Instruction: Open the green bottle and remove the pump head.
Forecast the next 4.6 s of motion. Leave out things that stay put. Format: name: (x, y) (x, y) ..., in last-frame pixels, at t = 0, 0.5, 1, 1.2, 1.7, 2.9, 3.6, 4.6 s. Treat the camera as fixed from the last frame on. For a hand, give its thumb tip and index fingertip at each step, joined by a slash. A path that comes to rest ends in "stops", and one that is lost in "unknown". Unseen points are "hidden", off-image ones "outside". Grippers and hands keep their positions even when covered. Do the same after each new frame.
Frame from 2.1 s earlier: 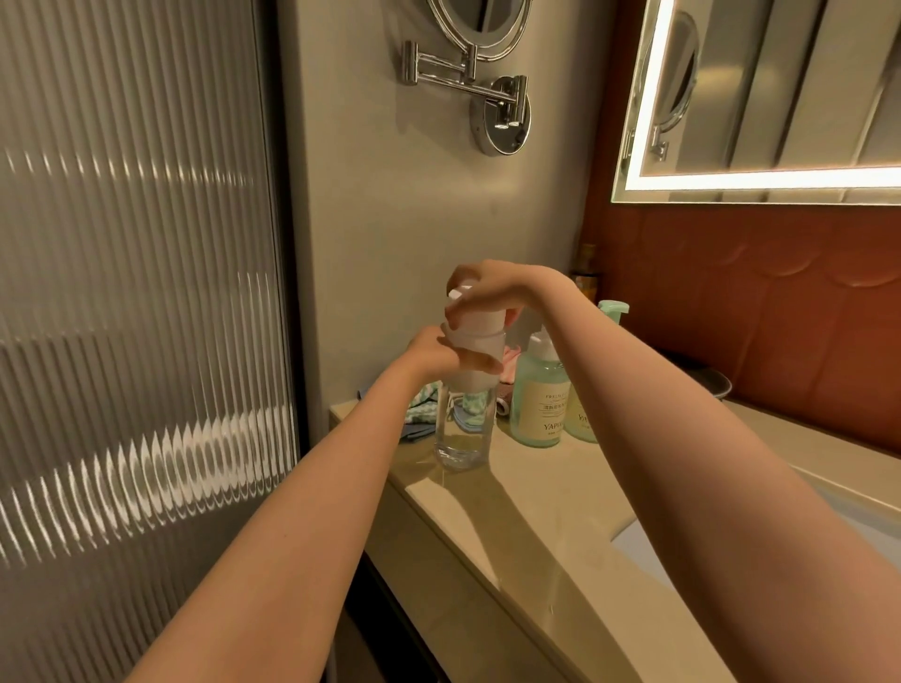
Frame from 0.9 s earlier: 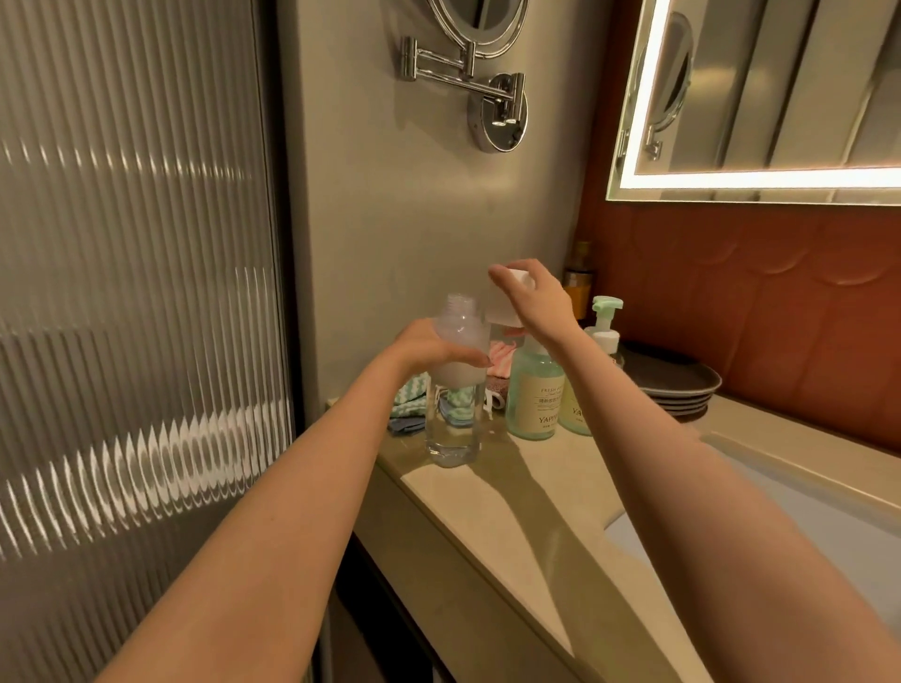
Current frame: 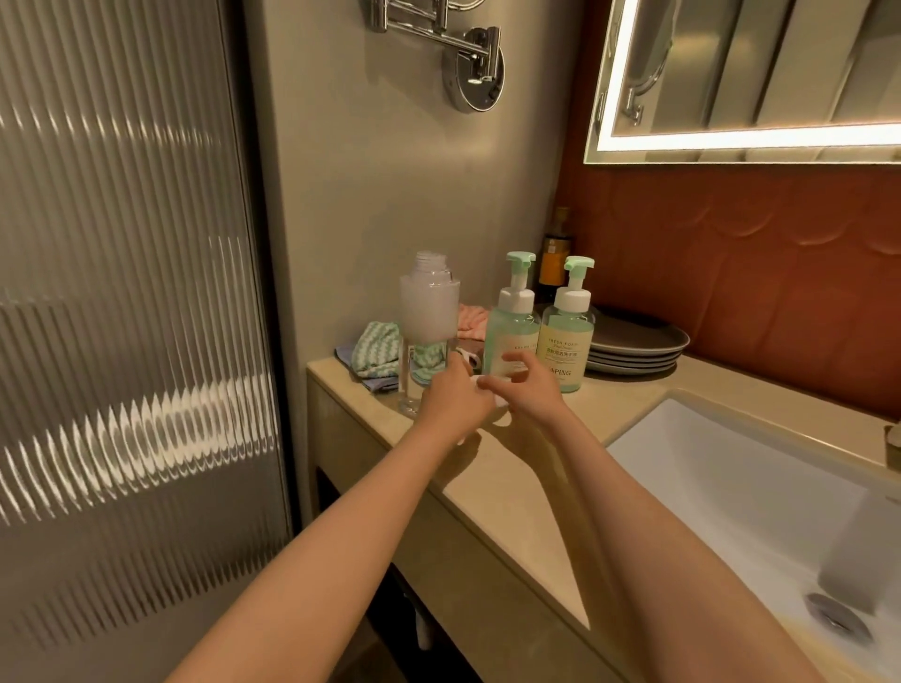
white bottle cap: (491, 396) (493, 390) (484, 393) (480, 394) (471, 396) hidden hidden hidden
green labelled bottle: (510, 345) (510, 345) (511, 345) (515, 346) (545, 375) (546, 385) stops
green and white pump head: (518, 284) (518, 284) (516, 281) (521, 281) (557, 295) (559, 306) stops
left hand: (488, 385)/(473, 368) (477, 386)/(478, 364) (503, 367)/(495, 335) (501, 353)/(490, 325) (581, 357)/(532, 318) (574, 372)/(550, 336) (581, 374)/(547, 337) (567, 373)/(545, 332)
right hand: (477, 380)/(500, 358) (499, 358)/(515, 358) (496, 294)/(522, 284) (505, 295)/(525, 292) (525, 313)/(539, 310) (547, 334)/(572, 286) (576, 327)/(604, 302) (530, 334)/(547, 320)

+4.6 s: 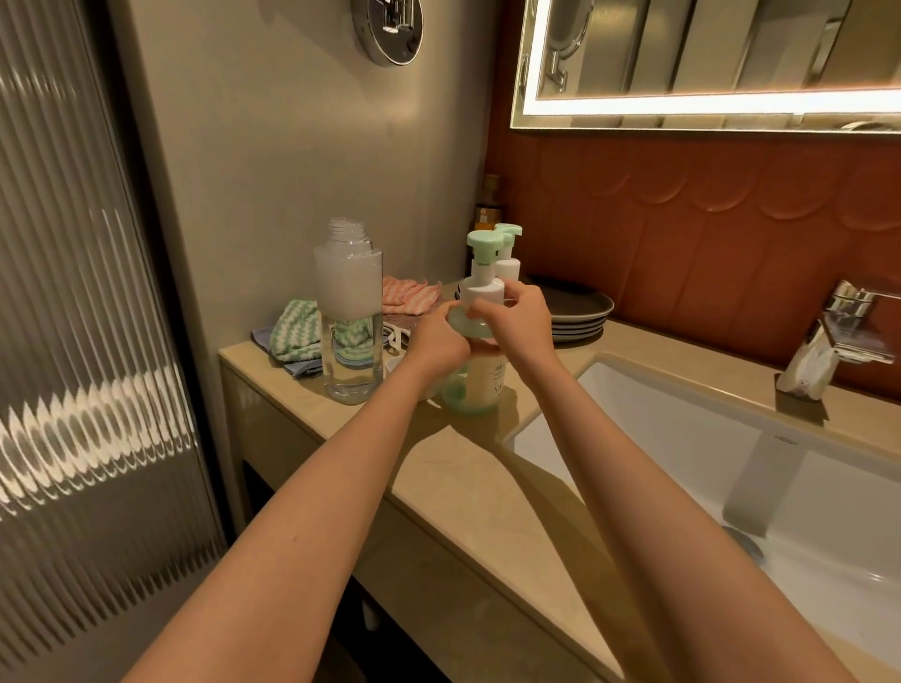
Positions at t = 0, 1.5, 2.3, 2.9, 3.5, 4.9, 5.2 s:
green and white pump head: (483, 273) (482, 274) (485, 272) (509, 193) (522, 137) hidden hidden
left hand: (498, 343)/(476, 303) (485, 341)/(472, 306) (476, 333)/(474, 309) (517, 343)/(481, 307) (519, 349)/(478, 307) (506, 354)/(462, 307) (506, 353)/(456, 304)
right hand: (459, 305)/(476, 290) (454, 289)/(487, 276) (453, 288)/(500, 277) (483, 205)/(516, 194) (491, 153)/(540, 134) (483, 358)/(476, 355) (483, 353)/(473, 352)

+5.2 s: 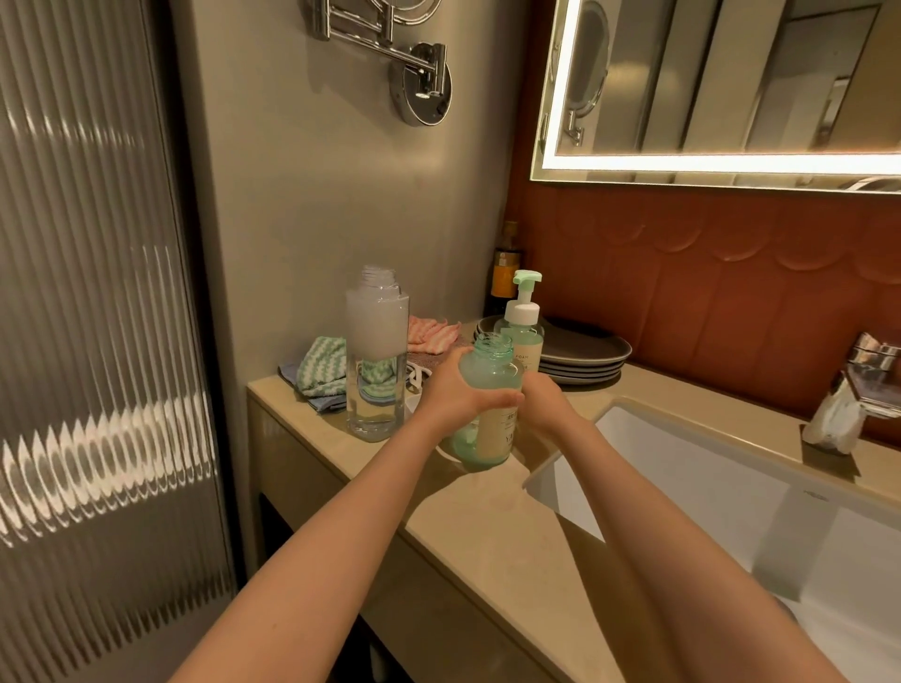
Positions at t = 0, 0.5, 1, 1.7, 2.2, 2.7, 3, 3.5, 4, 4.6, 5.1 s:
green labelled bottle: (487, 404) (489, 400) (481, 395) (473, 386) stops
green labelled bottle: (521, 352) (521, 352) (514, 350) (575, 338) (584, 394) (581, 410) (584, 407) (577, 407) (565, 406) (557, 415) (559, 411)
green and white pump head: (524, 300) (524, 300) (524, 300) (600, 266) (600, 311) (597, 317) (603, 316) (592, 315) (576, 316) (572, 323) (568, 312)
left hand: (525, 397)/(477, 346) (525, 388)/(472, 336) (520, 388)/(471, 342) (574, 342)/(547, 273) (600, 401)/(545, 348) (602, 419)/(573, 378) (612, 415)/(575, 374) (607, 410)/(560, 366) (593, 408)/(548, 367) (584, 413)/(542, 378) (561, 397)/(535, 371)
right hand: (502, 394)/(492, 393) (513, 340)/(552, 315) (501, 343)/(533, 336) (554, 323)/(583, 307) (562, 309)/(600, 309) (556, 336)/(566, 324) (564, 333)/(595, 307) (564, 336)/(596, 313) (556, 339)/(590, 322) (553, 338)/(611, 320) (531, 324)/(585, 321)

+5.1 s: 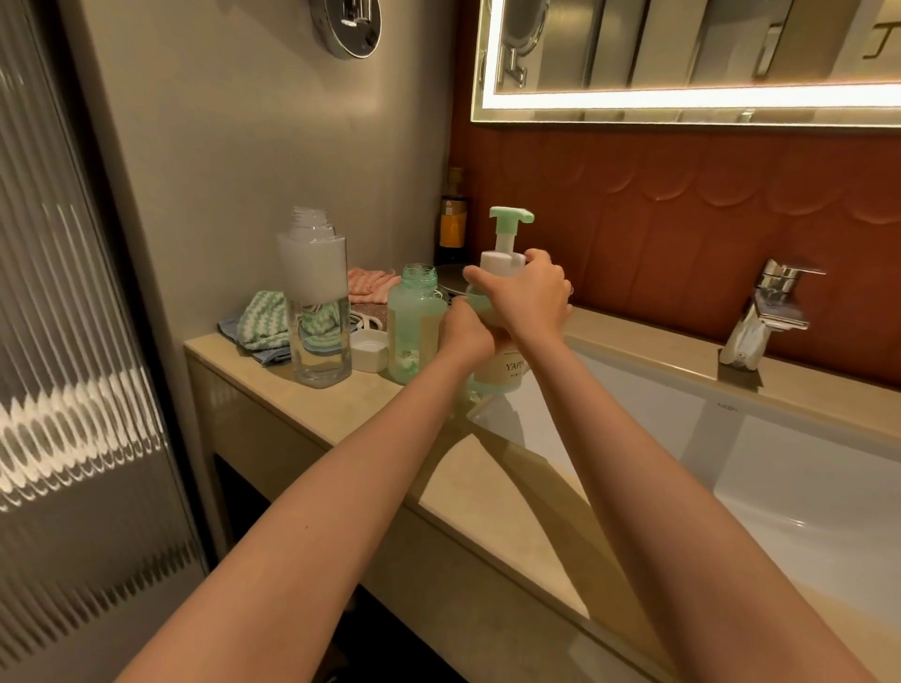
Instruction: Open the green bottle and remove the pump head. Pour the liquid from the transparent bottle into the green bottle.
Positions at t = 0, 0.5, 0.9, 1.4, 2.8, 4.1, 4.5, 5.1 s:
tall transparent bottle: (315, 299) (315, 299) (315, 299) (315, 299) (315, 299) (315, 299) (315, 299) (293, 253)
green labelled bottle: (497, 341) (499, 349) (498, 352) (501, 343) (404, 342) (391, 358) stops
green and white pump head: (504, 246) (511, 257) (505, 259) (513, 246) (488, 227) (457, 352) stops
left hand: (502, 332)/(478, 310) (515, 345)/(477, 318) (516, 345)/(478, 325) (520, 334)/(489, 311) (443, 351)/(404, 301) (404, 310)/(331, 254) (352, 306)/(265, 264) (337, 259)/(278, 245)
right hand: (468, 259)/(522, 256) (481, 270)/(527, 261) (473, 272)/(504, 266) (462, 256)/(496, 268) (465, 238)/(493, 231) (471, 285)/(473, 249) (403, 250)/(403, 234) (349, 209)/(367, 187)

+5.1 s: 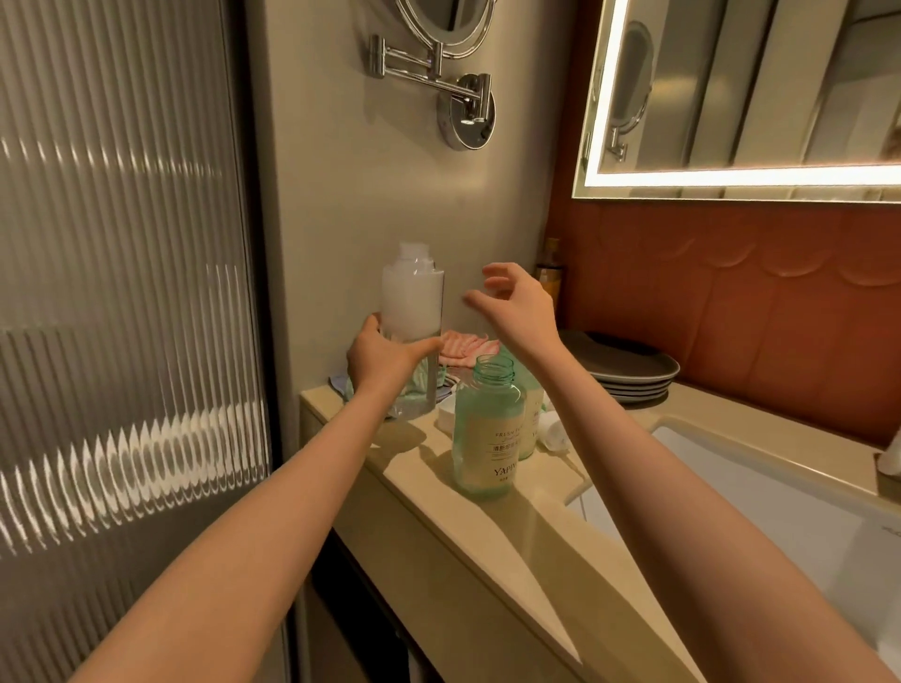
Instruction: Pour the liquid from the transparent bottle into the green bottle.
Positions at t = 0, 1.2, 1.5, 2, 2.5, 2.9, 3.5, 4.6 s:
tall transparent bottle: (411, 330) (451, 391) (502, 427) (576, 439) (595, 413) (586, 380) (609, 373) (614, 361)
left hand: (446, 332)/(393, 316) (435, 384)/(449, 375) (473, 433)/(472, 379) (516, 438)/(489, 387) (510, 436)/(484, 377) (509, 437)/(484, 378) (517, 434)/(484, 372) (514, 433)/(489, 378)
right hand: (463, 290)/(479, 269) (424, 345)/(450, 329) (470, 378)/(493, 345) (539, 399)/(562, 363) (547, 398)/(572, 338) (552, 397)/(568, 325) (569, 388)/(572, 319) (571, 374)/(567, 310)

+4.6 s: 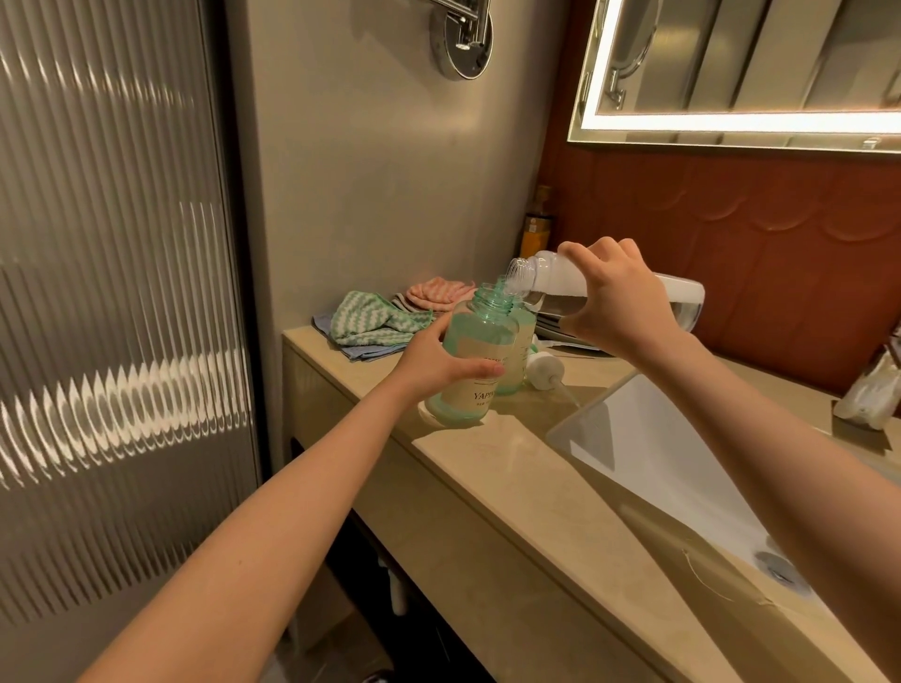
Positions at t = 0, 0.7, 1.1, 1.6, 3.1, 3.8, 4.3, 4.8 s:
tall transparent bottle: (605, 292) (603, 285) (603, 283) (598, 279) (590, 278) (583, 278) stops
left hand: (501, 367)/(478, 315) (499, 367)/(476, 317) (498, 367)/(478, 319) (496, 368)/(476, 323) (492, 366)/(474, 325) (489, 367)/(468, 325) (498, 386)/(445, 319) (484, 400)/(454, 339)
right hand: (560, 311)/(559, 246) (559, 306)/(554, 241) (560, 305)/(552, 239) (554, 301)/(547, 236) (550, 299)/(542, 236) stops

